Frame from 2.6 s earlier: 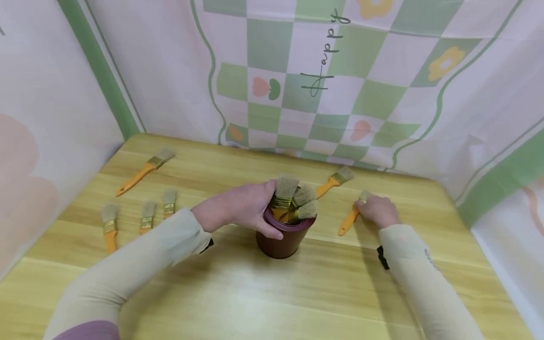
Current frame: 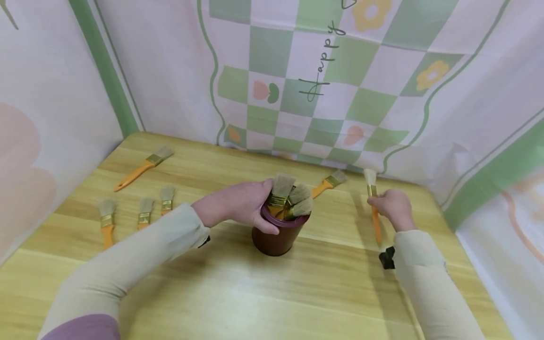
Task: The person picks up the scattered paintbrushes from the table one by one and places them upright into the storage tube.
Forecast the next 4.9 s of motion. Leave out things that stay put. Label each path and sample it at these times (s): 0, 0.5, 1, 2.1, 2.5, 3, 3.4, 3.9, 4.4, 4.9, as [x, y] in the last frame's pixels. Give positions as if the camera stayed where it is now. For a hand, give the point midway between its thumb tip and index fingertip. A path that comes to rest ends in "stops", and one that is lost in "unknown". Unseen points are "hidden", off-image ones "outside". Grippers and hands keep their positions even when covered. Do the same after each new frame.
orange-handled paintbrush: [374, 204] [370, 173] [345, 155] [306, 162] [300, 169] [295, 177] [291, 185] [282, 208] stops
right hand: [382, 203] [378, 171] [354, 153] [314, 165] [308, 172] [304, 180] [306, 181] [359, 162] [341, 191] [329, 193]

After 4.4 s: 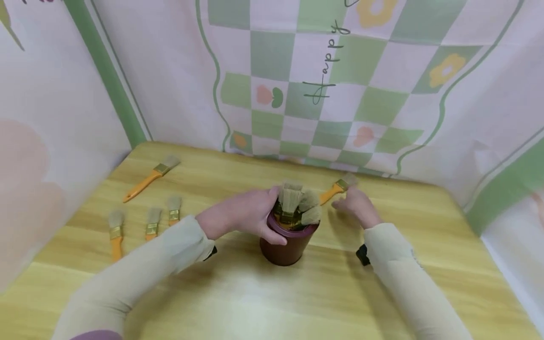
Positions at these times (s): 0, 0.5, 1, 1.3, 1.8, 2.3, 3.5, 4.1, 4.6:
orange-handled paintbrush: [336, 190] [335, 190] [351, 207] [352, 208] [353, 209] [355, 207] [371, 214] [374, 214] [377, 195]
right hand: [351, 195] [338, 197] [360, 208] [359, 208] [361, 209] [368, 206] [376, 213] [376, 213] [377, 186]

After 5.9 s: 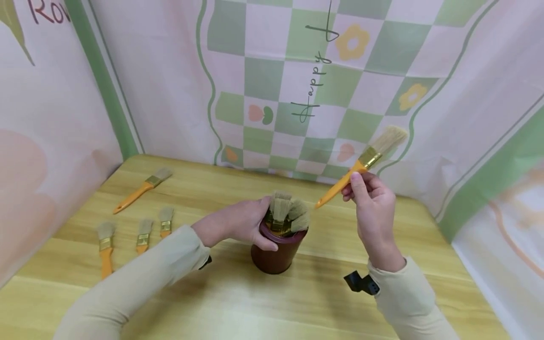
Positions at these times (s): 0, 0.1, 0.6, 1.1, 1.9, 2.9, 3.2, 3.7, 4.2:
orange-handled paintbrush: [359, 168] [358, 169] [355, 172] [330, 179] [315, 189] [306, 199] [299, 203] [280, 228] [280, 228]
right hand: [362, 173] [361, 174] [355, 178] [333, 188] [317, 200] [312, 208] [314, 204] [330, 197] [322, 215]

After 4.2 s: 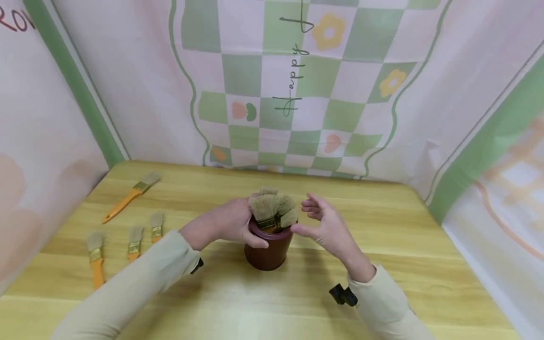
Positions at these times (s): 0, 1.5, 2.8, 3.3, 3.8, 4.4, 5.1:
orange-handled paintbrush: [134, 194] [134, 194] [135, 193] [135, 195] [136, 195] [143, 194] [177, 174]
left hand: [286, 219] [275, 222] [153, 199] [142, 199] [146, 198] [151, 199] [189, 185]
right hand: [309, 208] [287, 218] stops

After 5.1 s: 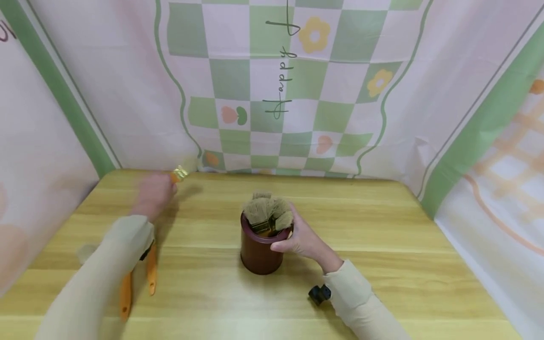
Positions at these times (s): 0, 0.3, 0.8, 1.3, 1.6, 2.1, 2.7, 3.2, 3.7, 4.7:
orange-handled paintbrush: [168, 180] [202, 180] [216, 175] [237, 185] [263, 195] [274, 203] [270, 205] [269, 226] [262, 227] [262, 227]
left hand: [181, 191] [213, 185] [227, 180] [250, 189] [275, 205] [286, 215] [283, 218] [267, 212] [181, 232] [164, 252]

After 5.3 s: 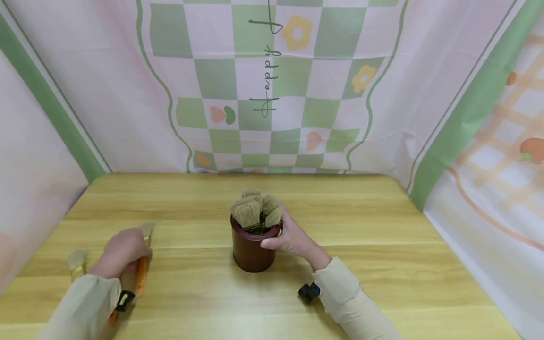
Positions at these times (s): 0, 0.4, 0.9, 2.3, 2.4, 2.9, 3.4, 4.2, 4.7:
narrow orange-handled paintbrush: [144, 257] [146, 257] [155, 244] [196, 235] [197, 234] [216, 224] [232, 220] [265, 196] [270, 193]
left hand: [154, 258] [160, 256] [170, 248] [208, 235] [211, 234] [224, 228] [236, 223] [267, 200] [275, 198]

